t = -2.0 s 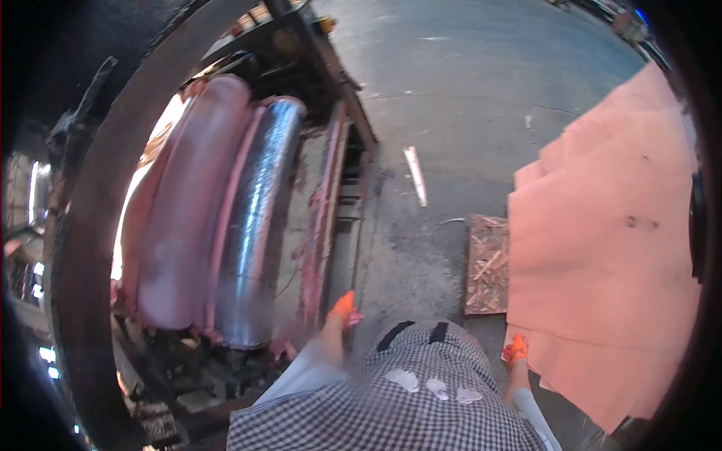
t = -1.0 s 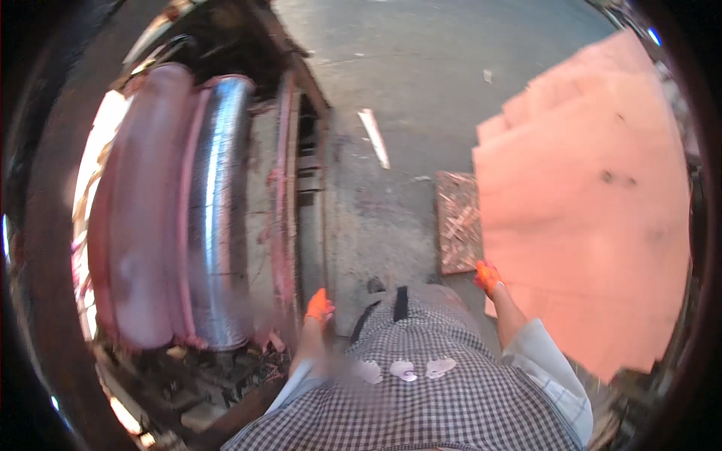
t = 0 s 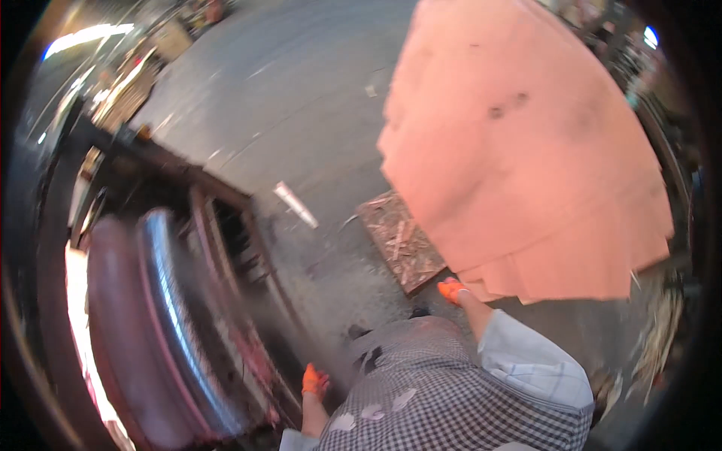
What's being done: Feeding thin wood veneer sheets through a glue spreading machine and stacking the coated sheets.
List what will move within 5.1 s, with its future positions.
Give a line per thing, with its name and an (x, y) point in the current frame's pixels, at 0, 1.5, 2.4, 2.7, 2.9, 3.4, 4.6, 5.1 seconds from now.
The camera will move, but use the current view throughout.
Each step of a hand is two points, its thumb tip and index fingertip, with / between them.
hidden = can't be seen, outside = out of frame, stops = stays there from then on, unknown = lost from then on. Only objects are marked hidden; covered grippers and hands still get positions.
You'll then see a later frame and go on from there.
pink veneer sheet with small knot: hidden (212, 302) (240, 306) (245, 276) (248, 190) (553, 137) (518, 138) (518, 138)
left hand: (309, 365)/(317, 368) (277, 398)/(287, 392) (250, 387)/(257, 374) (283, 326)/(277, 323) (317, 203)/(318, 209) (427, 219)/(427, 197) (301, 356)/(307, 355) (334, 347)/(338, 350)
right hand: (439, 286)/(445, 288) (438, 281)/(443, 283) (352, 300)/(359, 280) (366, 326)/(357, 296) (385, 280)/(392, 262) (563, 149)/(569, 133) (458, 255)/(459, 254) (449, 276)/(450, 272)

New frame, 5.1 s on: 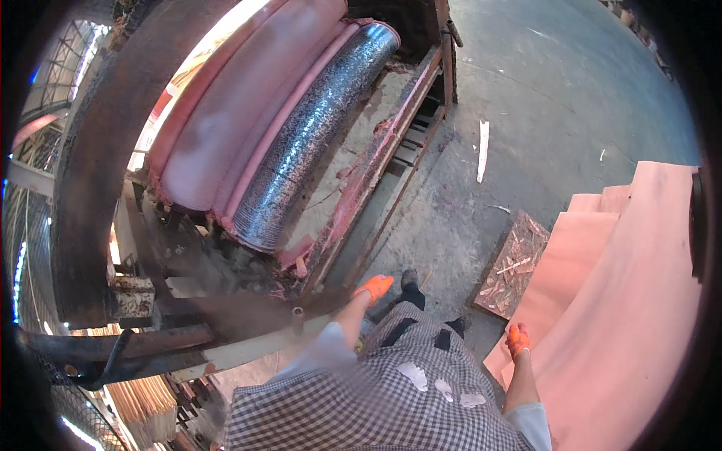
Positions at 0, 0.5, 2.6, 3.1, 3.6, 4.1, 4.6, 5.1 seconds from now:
pink veneer sheet with round hole: hidden hidden (368, 141) (368, 141) (348, 138) (499, 167) (647, 291) (643, 298)
left hand: (394, 277)/(389, 280) (387, 255)/(384, 257) (339, 212)/(333, 200) (302, 257)/(294, 261) (288, 241)/(299, 234) (461, 213)/(454, 207) (611, 371)/(627, 356) (481, 233)/(480, 215)
right hand: (514, 326)/(514, 323) (518, 313)/(516, 314) (518, 285)/(514, 284) (512, 303)/(513, 305) (462, 279)/(474, 273) (469, 274)/(480, 268) (534, 325)/(536, 320) (533, 332)/(533, 330)

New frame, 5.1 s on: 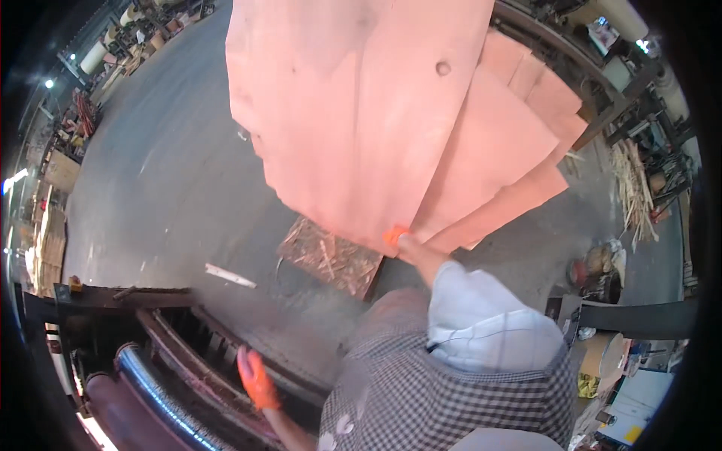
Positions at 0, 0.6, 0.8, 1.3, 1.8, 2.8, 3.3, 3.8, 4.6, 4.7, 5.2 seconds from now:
pink veneer sheet with round hole: (350, 107) (334, 131) (334, 131) (334, 131) (334, 131) (334, 131) (334, 131) hidden hidden hidden hidden
pink veneer sheet with jagged hole: hidden (191, 438) (191, 438) (191, 438) (223, 417) (273, 160) (370, 123) stops
pink veneer sheet with dark streak: hidden hidden hidden hidden hidden hidden (190, 433) (190, 433) (198, 425) (199, 421) (181, 220)
left hand: (254, 356)/(245, 348) (316, 390)/(322, 390) (335, 417)/(344, 413) outside/(331, 448) outside (335, 212)/(312, 173) (248, 365)/(231, 359) outside outside/(279, 440) (281, 439)/(279, 430) (292, 256)/(272, 241)
right hand: (387, 242)/(386, 241) (379, 251)/(388, 256) (382, 262)/(389, 261) (338, 290)/(345, 287) (342, 294)/(346, 286) (375, 118)/(383, 104) (395, 122)/(398, 117) (343, 285)/(342, 272) (318, 354)/(313, 333) (323, 356)/(310, 334) (326, 307)/(329, 299)

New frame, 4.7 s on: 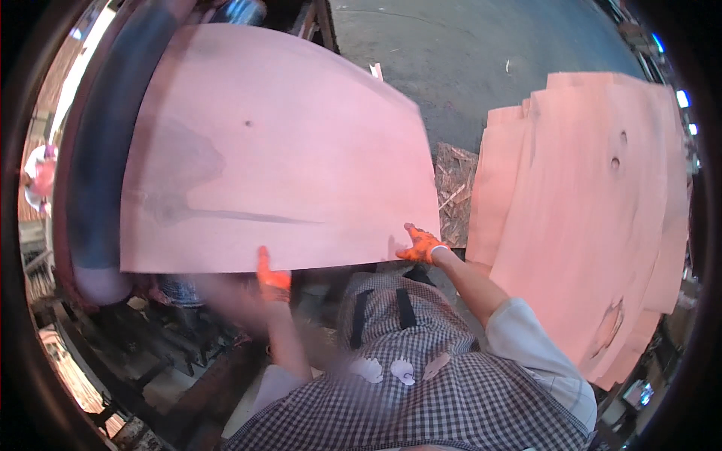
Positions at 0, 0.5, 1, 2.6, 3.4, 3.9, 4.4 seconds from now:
pink veneer sheet with dark streak: (282, 158) (585, 118) (608, 254) (608, 254) hidden hidden hidden
pink veneer sheet with knots: hidden (432, 184) (432, 184) (493, 62) (610, 219) stops
pink veneer sheet with knot holes: hidden hidden hidden (651, 321) (651, 321) (228, 211) (336, 108)
left hand: (263, 249)/(270, 237) (559, 232)/(563, 206) (509, 246)/(513, 212) (576, 194)/(562, 177) (304, 233)/(284, 220) (221, 272)/(228, 259) (397, 200)/(384, 192)
right hand: (402, 253)/(411, 226) (440, 230)/(444, 227) (500, 295)/(502, 295) (492, 234)/(496, 235) (519, 241)/(516, 240) (398, 240)/(405, 223) (383, 249)/(392, 239)

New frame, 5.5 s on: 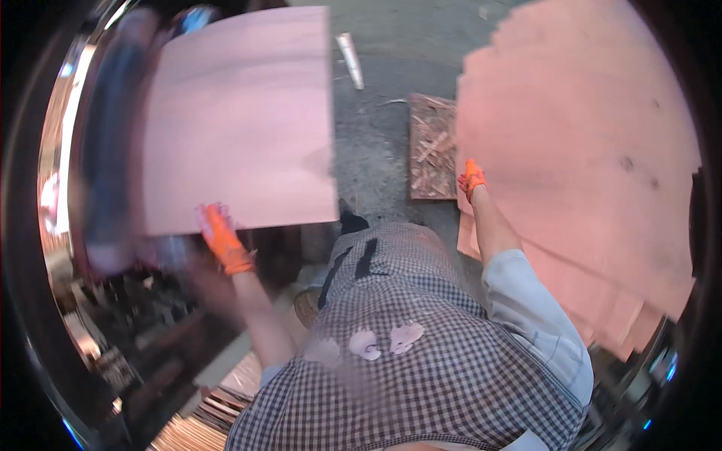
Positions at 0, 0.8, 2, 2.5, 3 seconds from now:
pink veneer sheet with knots and dark patch: (248, 124) (221, 140) (614, 149) stops
pink veneer sheet with hole and notch: hidden hidden (232, 115) (232, 115) (236, 94)
left hand: (213, 214)/(203, 208) (243, 214)/(247, 206) (219, 178)/(213, 167) (209, 249)/(211, 243) (291, 165)/(292, 167)
right hand: (474, 160)/(466, 163) (357, 198)/(365, 170) (510, 181)/(515, 174) (363, 172)/(371, 161) (359, 199)/(376, 175)

